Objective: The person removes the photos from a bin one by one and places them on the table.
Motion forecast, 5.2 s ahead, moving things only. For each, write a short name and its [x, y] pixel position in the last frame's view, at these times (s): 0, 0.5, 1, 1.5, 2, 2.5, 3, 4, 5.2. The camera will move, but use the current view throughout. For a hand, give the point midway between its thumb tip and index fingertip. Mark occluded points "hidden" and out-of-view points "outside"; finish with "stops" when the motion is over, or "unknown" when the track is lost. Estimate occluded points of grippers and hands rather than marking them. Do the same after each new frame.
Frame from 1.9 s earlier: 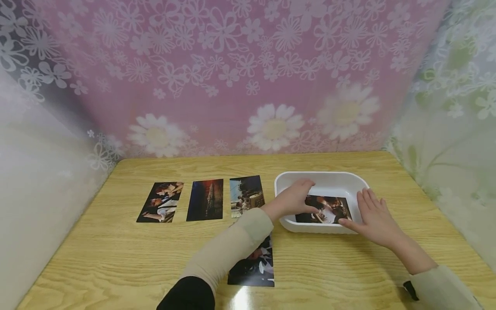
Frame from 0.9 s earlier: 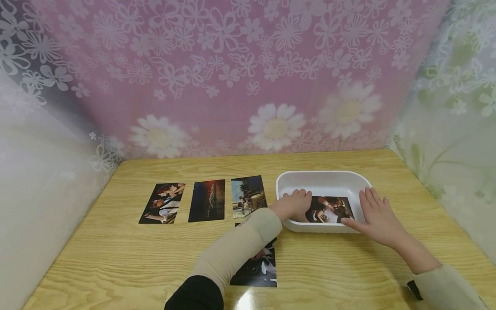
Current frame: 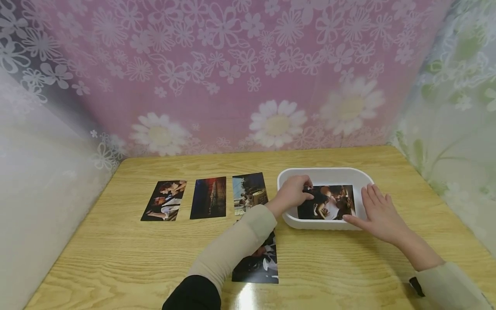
photo of a dancing couple: [327, 202] [326, 202] [323, 177] [266, 173] [216, 226] [207, 258] [203, 258] stops
left hand: [318, 192] [318, 188] [307, 175] [250, 189] [200, 235] [189, 268] [187, 274] [209, 241] [322, 194]

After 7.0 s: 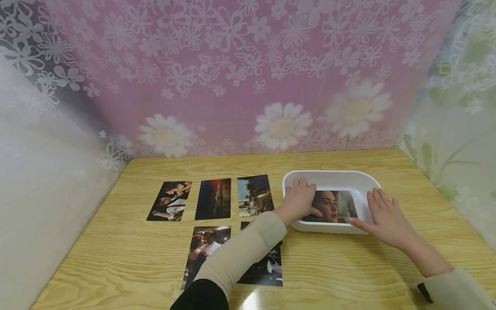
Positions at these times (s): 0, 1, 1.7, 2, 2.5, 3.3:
close-up photo of a woman's face: [329, 207] [257, 186] [164, 236] [157, 247] [151, 267] hidden
left hand: [322, 204] [239, 193] [149, 247] [141, 261] [134, 277] unknown

